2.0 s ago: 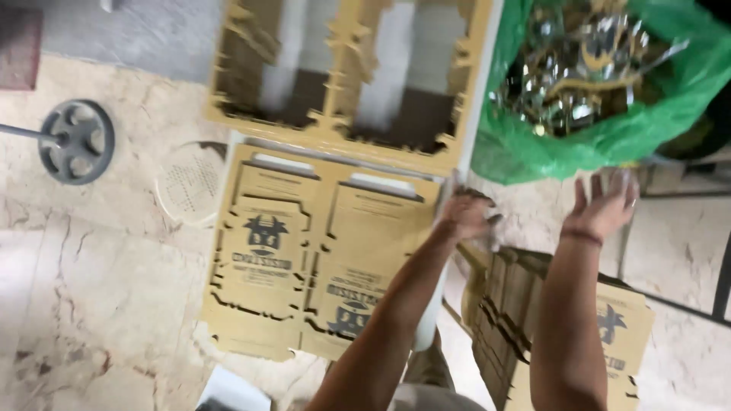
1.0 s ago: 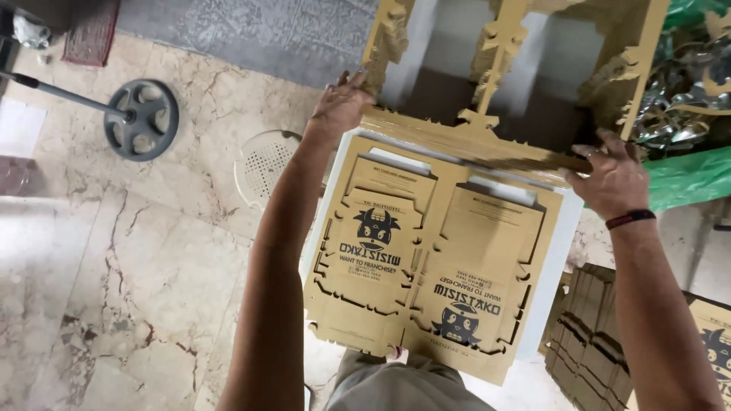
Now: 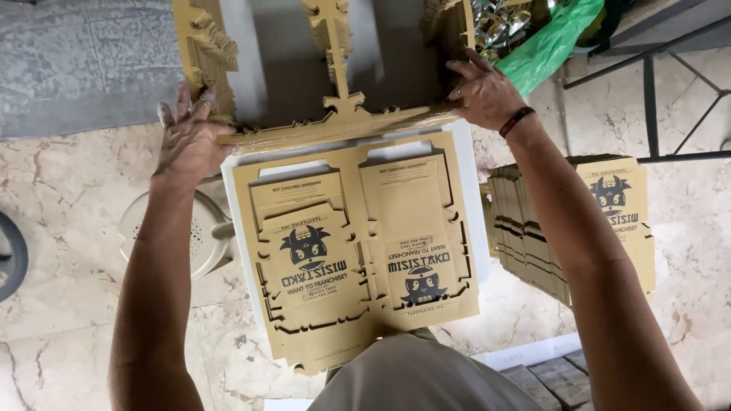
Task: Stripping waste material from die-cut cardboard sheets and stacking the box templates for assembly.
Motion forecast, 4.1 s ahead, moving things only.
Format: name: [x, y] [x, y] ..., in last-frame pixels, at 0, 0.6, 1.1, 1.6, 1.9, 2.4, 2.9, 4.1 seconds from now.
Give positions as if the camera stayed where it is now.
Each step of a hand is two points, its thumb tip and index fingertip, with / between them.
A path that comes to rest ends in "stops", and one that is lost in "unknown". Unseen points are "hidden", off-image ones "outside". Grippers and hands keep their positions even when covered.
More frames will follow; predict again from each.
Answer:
cardboard waste frame: [361, 237] [361, 237] [364, 240] [367, 235] [364, 232] [361, 233] [366, 232] [363, 216]
left hand: [231, 153]/[237, 133] [231, 209]/[202, 174] [261, 286]/[249, 242] [260, 262]/[265, 228] [256, 269]/[263, 233] [256, 270]/[260, 233] [248, 260]/[266, 236] [255, 263]/[259, 258]
right hand: [458, 111]/[452, 102] [488, 163]/[490, 155] [458, 227]/[459, 205] [464, 230]/[464, 211] [457, 225]/[452, 205] [462, 222]/[446, 210] [458, 218]/[451, 203] [485, 221]/[472, 207]

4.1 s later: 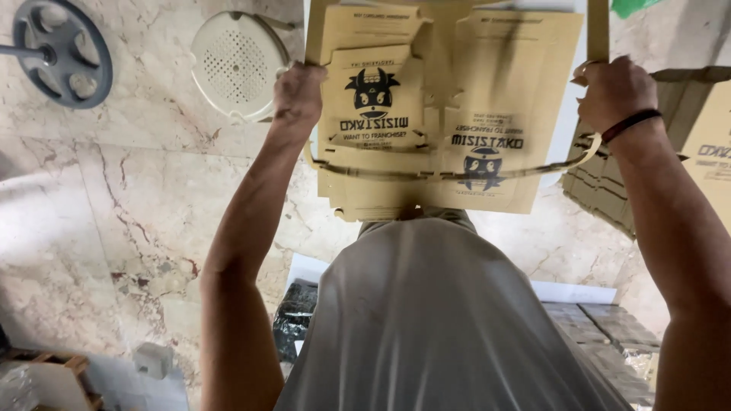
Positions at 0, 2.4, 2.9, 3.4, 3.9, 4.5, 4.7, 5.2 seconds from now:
cardboard waste frame: [443, 66] hidden outside outside outside stops
cut-out printed box templates: [371, 131] [371, 131] [371, 131] [371, 131] [371, 131] [373, 166] [380, 171] [524, 190]

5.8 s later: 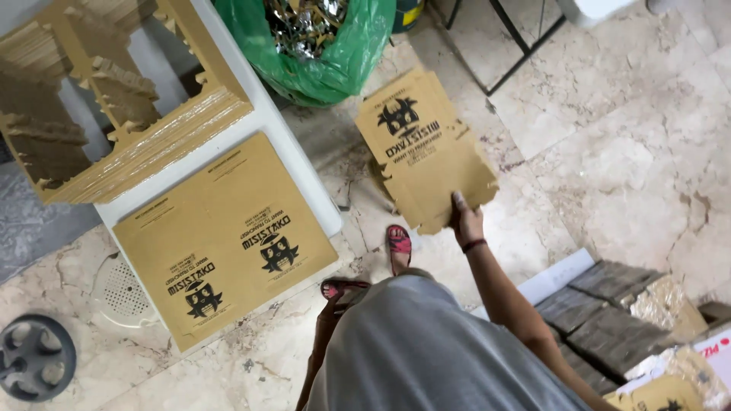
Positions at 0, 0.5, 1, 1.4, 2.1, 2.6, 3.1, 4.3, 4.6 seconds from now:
die-cut cardboard sheet with two logos: [224, 240] [224, 240] [224, 240] [226, 242] [211, 240] [207, 245] [220, 256] [229, 248] [227, 245]
left hand: [352, 314]/[342, 291] [336, 314]/[325, 306] [244, 332]/[230, 333] [176, 321]/[173, 319] [156, 330]/[156, 322] [159, 341]/[158, 326] [171, 344]/[174, 330] [317, 277]/[313, 231] [316, 274]/[313, 232]
right hand: [456, 191]/[457, 186] [463, 182]/[465, 190] [396, 246]/[402, 243] [329, 246]/[338, 237] [326, 233]/[340, 238] [311, 246]/[320, 241] [301, 261]/[310, 261] [325, 278]/[325, 287] [315, 277]/[320, 287]

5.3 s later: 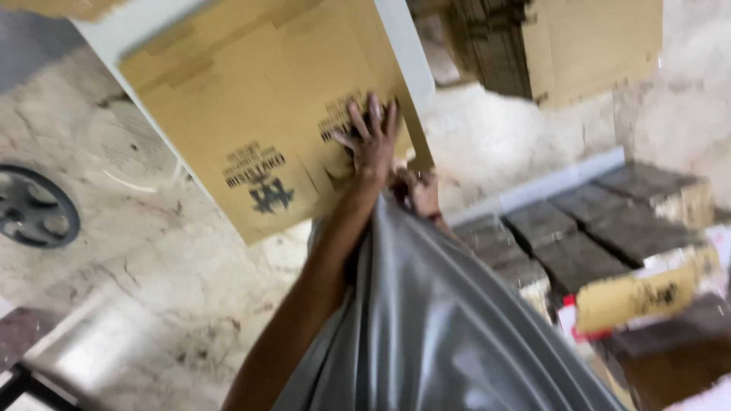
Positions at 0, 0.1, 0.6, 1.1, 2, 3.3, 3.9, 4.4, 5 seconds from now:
die-cut cardboard sheet with two logos: [280, 108] [290, 119] [288, 118] [286, 121] [282, 120] [284, 122] [289, 125] [290, 130] [297, 137]
left hand: [380, 141]/[394, 109] [382, 146]/[393, 108] [399, 117]/[382, 58] [391, 81]/[368, 43] [369, 94]/[349, 37] [380, 70]/[368, 35] [355, 97]/[358, 54] [293, 196]/[294, 157] [291, 194]/[298, 153]
right hand: [400, 174]/[397, 189] [400, 174]/[400, 187] [396, 134]/[408, 157] [394, 91]/[391, 111] [391, 75]/[388, 100] [373, 39]/[372, 53] [443, 87]/[442, 93] [318, 216]/[325, 216] [313, 213]/[321, 210]

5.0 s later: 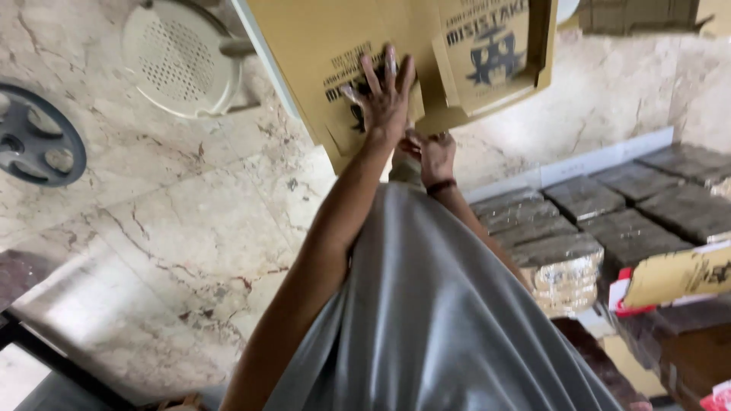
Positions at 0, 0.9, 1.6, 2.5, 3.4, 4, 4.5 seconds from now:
die-cut cardboard sheet with two logos: [411, 51] [424, 53] [396, 33] [408, 21] [377, 15] [393, 21] [389, 20]
left hand: [390, 122]/[411, 70] [353, 128]/[363, 79] [323, 119]/[330, 128] [295, 95]/[313, 108] [294, 77]/[305, 89] [308, 88]/[316, 89] [281, 69]/[301, 82]
right hand: [408, 148]/[418, 145] [361, 163]/[357, 167] [356, 174]/[361, 185] [308, 90]/[335, 98] [260, 83]/[304, 88] [289, 77]/[318, 78] [290, 70]/[315, 73]

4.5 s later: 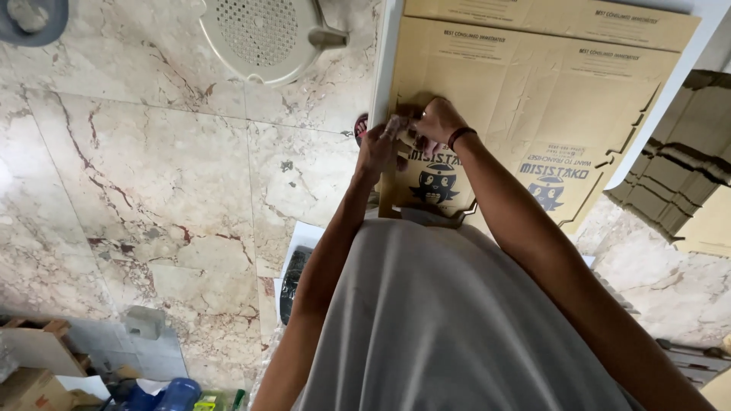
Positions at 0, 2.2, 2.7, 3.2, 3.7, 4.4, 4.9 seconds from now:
die-cut cardboard sheet with two logos: [511, 131] [500, 135] [516, 129] [521, 126] [527, 124] [525, 127] [532, 132]
left hand: [399, 117]/[403, 130] [404, 191]/[407, 200] [495, 136]/[488, 85] [467, 136]/[489, 78] [460, 132]/[488, 81] [478, 134]/[503, 93] [475, 130]/[506, 113]
right hand: [398, 113]/[419, 129] [513, 174]/[505, 195] [501, 170]/[483, 184] [509, 157]/[495, 172] [516, 158]/[504, 170] [520, 157]/[497, 165] [532, 160]/[510, 169]

